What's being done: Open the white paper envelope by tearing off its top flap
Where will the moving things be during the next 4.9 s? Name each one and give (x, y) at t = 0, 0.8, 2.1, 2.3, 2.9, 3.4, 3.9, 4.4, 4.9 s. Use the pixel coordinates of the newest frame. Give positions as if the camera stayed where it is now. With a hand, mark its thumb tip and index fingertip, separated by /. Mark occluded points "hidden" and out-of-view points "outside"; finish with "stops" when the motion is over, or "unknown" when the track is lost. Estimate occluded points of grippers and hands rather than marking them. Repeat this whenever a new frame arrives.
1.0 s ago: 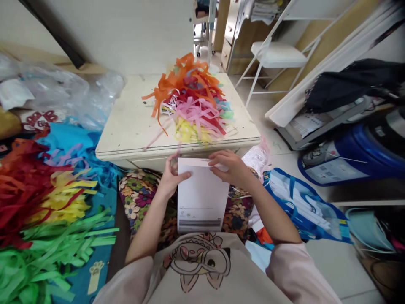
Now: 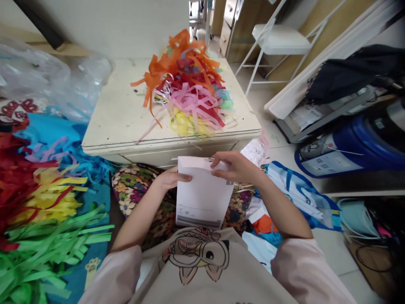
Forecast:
white paper envelope: (202, 194) (204, 194) (210, 194) (212, 194) (212, 194) (210, 194) (211, 196) (214, 195) (214, 194)
left hand: (192, 180)/(200, 170) (194, 177)/(202, 170) (201, 178)/(207, 169) (203, 177)/(208, 169) (204, 178)/(208, 169) (202, 179)/(207, 170) (204, 180)/(210, 172) (211, 175)/(212, 170) (216, 167)/(205, 169)
right hand: (214, 172)/(213, 168) (215, 170)/(214, 167) (219, 173)/(214, 169) (218, 174)/(217, 169) (219, 171)/(219, 170) (220, 170)/(216, 165) (222, 175)/(220, 169) (224, 178)/(221, 173) (222, 174)/(223, 174)

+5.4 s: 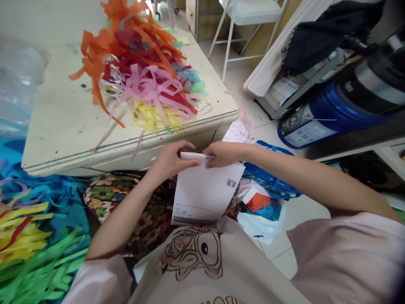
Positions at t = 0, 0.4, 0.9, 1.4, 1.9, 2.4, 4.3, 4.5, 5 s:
white paper envelope: (204, 190) (202, 191) (200, 191) (198, 192) (200, 190) (196, 192) (191, 194) (187, 192) (185, 190)
left hand: (200, 160)/(194, 155) (191, 158)/(190, 161) (184, 162)/(185, 168) (179, 163)/(185, 167) (182, 162)/(191, 156) (164, 163)/(164, 152) (185, 159)/(182, 164) (182, 166)/(182, 155) (180, 165)/(184, 149)
right hand: (207, 166)/(206, 164) (212, 166)/(222, 167) (218, 164)/(226, 166) (229, 167)/(229, 173) (233, 154)/(237, 150) (235, 159)/(237, 156) (207, 160)/(208, 166) (201, 153)/(203, 158) (187, 160)/(186, 150)

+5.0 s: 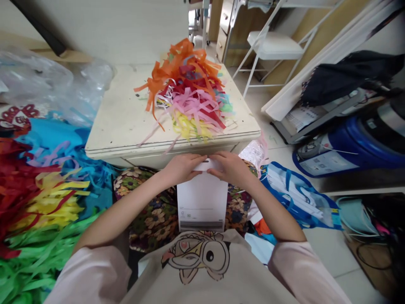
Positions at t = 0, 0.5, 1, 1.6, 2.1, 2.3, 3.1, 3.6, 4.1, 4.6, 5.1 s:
white paper envelope: (202, 195) (203, 194) (204, 194) (206, 197) (206, 196) (208, 197) (211, 199) (212, 199) stops
left hand: (201, 171)/(206, 157) (199, 169)/(187, 148) (194, 187)/(198, 172) (193, 192)/(203, 176) (194, 189)/(203, 175) (196, 190)/(205, 177) (198, 190)/(207, 180) (202, 188)/(206, 180) (212, 169)/(201, 169) (211, 172)/(202, 171) (214, 167)/(210, 171)
right hand: (209, 168)/(208, 159) (205, 168)/(207, 159) (217, 171)/(211, 157) (217, 172)/(211, 162) (214, 169)/(215, 163) (216, 172)/(218, 166) (218, 178)/(221, 175) (219, 176)/(221, 177) (221, 180)/(224, 177) (225, 178)/(227, 179) (222, 176)/(225, 176)

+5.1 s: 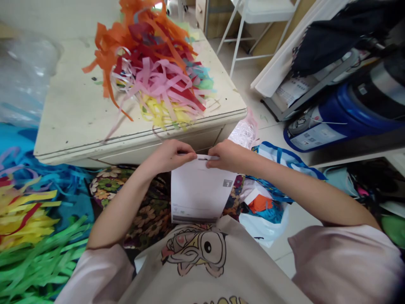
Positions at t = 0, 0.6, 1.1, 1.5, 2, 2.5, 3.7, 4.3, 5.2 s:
white paper envelope: (201, 190) (201, 191) (199, 191) (201, 192) (199, 193) (196, 192) (188, 196) (191, 173) (174, 196)
left hand: (196, 156)/(194, 161) (198, 157)/(196, 160) (193, 164)/(193, 162) (184, 162)/(191, 164) (177, 163)/(185, 162) (183, 161)/(180, 163) (153, 174)/(158, 170) (123, 194)/(124, 184) (133, 157)/(139, 151)
right hand: (208, 164)/(211, 164) (213, 168)/(213, 162) (212, 165)/(213, 162) (218, 164)/(224, 170) (227, 163)/(224, 170) (221, 160)/(218, 158) (215, 172)/(207, 170) (251, 176)/(249, 159) (196, 175)/(192, 167)

